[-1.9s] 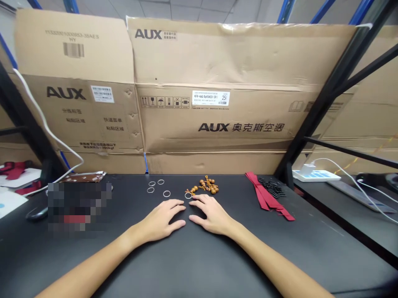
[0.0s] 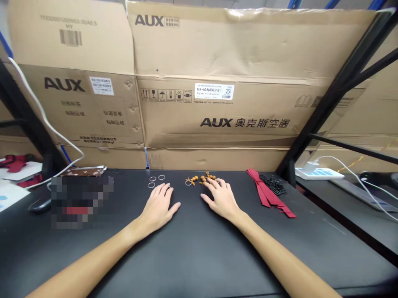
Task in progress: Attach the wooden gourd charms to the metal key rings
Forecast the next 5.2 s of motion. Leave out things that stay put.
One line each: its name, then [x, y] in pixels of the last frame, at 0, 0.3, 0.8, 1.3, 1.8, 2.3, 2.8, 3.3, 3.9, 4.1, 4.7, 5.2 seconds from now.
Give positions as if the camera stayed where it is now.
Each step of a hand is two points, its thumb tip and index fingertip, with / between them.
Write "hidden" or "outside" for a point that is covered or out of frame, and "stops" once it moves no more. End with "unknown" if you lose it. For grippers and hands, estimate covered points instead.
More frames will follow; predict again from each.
metal key ring: [172, 190] [175, 190] [183, 202] [180, 202] [179, 199] [186, 203] [186, 203] [186, 204] stops
wooden gourd charm: [204, 185] [203, 185] [197, 201] [196, 203] [195, 204] [192, 206] stops
left hand: [179, 203]/[175, 191] [179, 204]/[177, 195] [180, 205]/[183, 207] [178, 203]/[179, 209] [179, 200]/[179, 206] [185, 205]/[185, 212] [185, 202]/[185, 209] [184, 199]/[185, 204] [183, 202]/[183, 207] [185, 202]/[185, 210] stops
right hand: [203, 194]/[204, 184] [199, 198]/[199, 195] [200, 202]/[193, 200] [198, 204]/[197, 205] [196, 204]/[195, 207] [192, 207]/[190, 209] [193, 205]/[191, 208] [196, 206]/[194, 208] [196, 206]/[193, 208] [193, 205]/[193, 208] [193, 204]/[193, 204] [192, 203]/[190, 205]

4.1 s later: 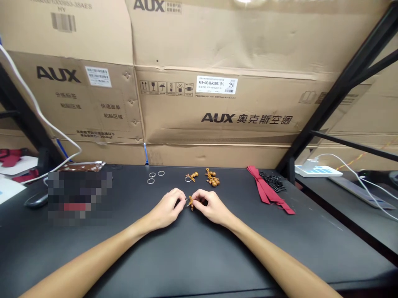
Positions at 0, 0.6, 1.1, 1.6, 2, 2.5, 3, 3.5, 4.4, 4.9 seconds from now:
left hand: [185, 199]/[184, 206] [187, 201]/[187, 208] [188, 199]/[187, 207] [184, 200]/[185, 206] [186, 207]/[181, 207] [181, 202]/[181, 206] [182, 204]/[181, 206] stops
right hand: [193, 202]/[193, 204] [193, 200]/[193, 200] [192, 200]/[190, 202] [194, 198]/[193, 199] [192, 206]/[194, 206] [194, 200]/[197, 201] [193, 201]/[196, 202] [191, 203]/[193, 203] [193, 199]/[195, 198] [196, 199]/[196, 196]

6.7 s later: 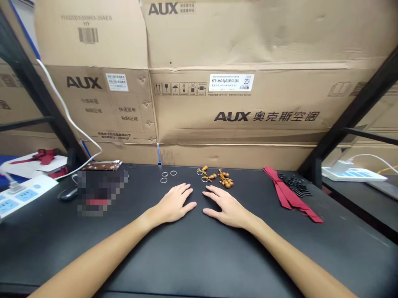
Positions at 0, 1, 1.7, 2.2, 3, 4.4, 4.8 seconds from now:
metal key ring: [164, 180] [180, 183] [186, 190] [192, 196] [192, 197] [197, 203] [196, 203]
wooden gourd charm: [227, 184] [225, 181] [219, 184] [220, 190] [214, 196] [213, 203] [211, 205]
left hand: [195, 205]/[194, 190] [184, 193]/[183, 184] [183, 192]/[186, 195] [189, 196]/[189, 200] [190, 197]/[189, 202] [196, 203]/[195, 206] [197, 203]/[196, 207]
right hand: [205, 211]/[203, 193] [229, 185]/[225, 183] [220, 188]/[218, 182] [218, 193]/[218, 187] [212, 195]/[212, 199] [205, 201]/[208, 199] [205, 203]/[205, 206]

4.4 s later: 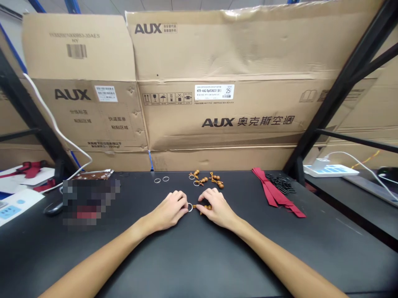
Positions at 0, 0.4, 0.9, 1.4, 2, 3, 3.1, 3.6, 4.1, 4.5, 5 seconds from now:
metal key ring: [188, 208] [187, 208] [190, 208] [190, 210] [189, 209] [199, 187] stops
metal key ring: [157, 180] [157, 180] [157, 180] [157, 180] [157, 180] [157, 180] [157, 180] [157, 180] [166, 187] [187, 203] [185, 204]
wooden gourd charm: [204, 207] [202, 209] [202, 204] [202, 206] [202, 206] [208, 184] stops
wooden gourd charm: [220, 184] [220, 184] [220, 184] [220, 184] [220, 184] [220, 184] [220, 184] [220, 184] [219, 187] [209, 204] [203, 207]
left hand: [188, 208]/[187, 211] [189, 208]/[188, 212] [190, 211]/[190, 215] [191, 214]/[190, 213] [189, 212]/[186, 212] [186, 208]/[182, 192] [186, 208]/[182, 192] [182, 202]/[178, 190] [174, 197]/[170, 192] [185, 209]/[192, 206] [185, 206]/[186, 212]
right hand: [197, 206]/[200, 203] [197, 207]/[197, 210] [199, 203]/[200, 208] [199, 203]/[200, 209] [202, 204]/[205, 207] [198, 214]/[195, 196] [198, 214]/[195, 196] [199, 212]/[196, 196] [220, 191]/[218, 187] [208, 202]/[205, 199] [201, 206]/[199, 209]

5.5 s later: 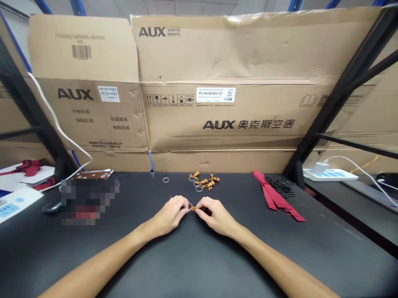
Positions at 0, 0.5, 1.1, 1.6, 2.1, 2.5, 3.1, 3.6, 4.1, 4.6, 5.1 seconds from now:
metal key ring: [189, 207] [191, 210] [191, 210] [190, 213] [185, 215] [186, 215] [186, 214] [186, 209] [187, 209] [190, 201] [189, 190]
wooden gourd charm: [200, 209] [200, 211] [198, 214] [198, 211] [194, 215] [192, 213] [192, 212] [191, 212] [191, 213] [205, 205] [200, 190]
left hand: [187, 208]/[188, 213] [191, 213]/[191, 217] [191, 213]/[192, 216] [190, 214]/[189, 215] [187, 210]/[186, 214] [187, 208]/[187, 212] [186, 208]/[186, 212] [184, 206]/[184, 205] [186, 204]/[188, 210] [189, 215]/[189, 215] [183, 203]/[182, 190]
right hand: [197, 209]/[197, 213] [199, 211]/[200, 214] [197, 215]/[198, 220] [197, 210]/[197, 213] [194, 214]/[192, 215] [194, 212]/[192, 213] [193, 210]/[192, 212] [194, 211]/[192, 212] [193, 213]/[191, 214] [205, 208]/[210, 215] [203, 205]/[204, 193]

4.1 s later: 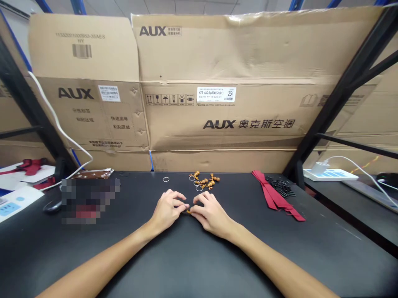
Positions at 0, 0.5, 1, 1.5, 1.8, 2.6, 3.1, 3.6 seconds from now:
metal key ring: [187, 209] [190, 200] [189, 190] stops
metal key ring: [166, 180] [166, 180] [166, 180] [166, 180] [166, 180] [166, 180] [172, 185] [185, 203]
wooden gourd charm: [191, 213] [205, 204] [200, 189] stops
wooden gourd charm: [216, 179] [216, 179] [216, 179] [216, 179] [216, 179] [216, 179] [216, 180] [218, 193]
left hand: [187, 203]/[188, 209] [189, 214]/[189, 214] [183, 202]/[182, 189] [183, 203]/[182, 190] [185, 210]/[184, 195] [178, 197]/[176, 186] [176, 197]/[177, 190] [184, 209]/[189, 206]
right hand: [193, 212]/[191, 214] [205, 208]/[210, 214] [203, 204]/[204, 193] [200, 212]/[202, 193] unknown

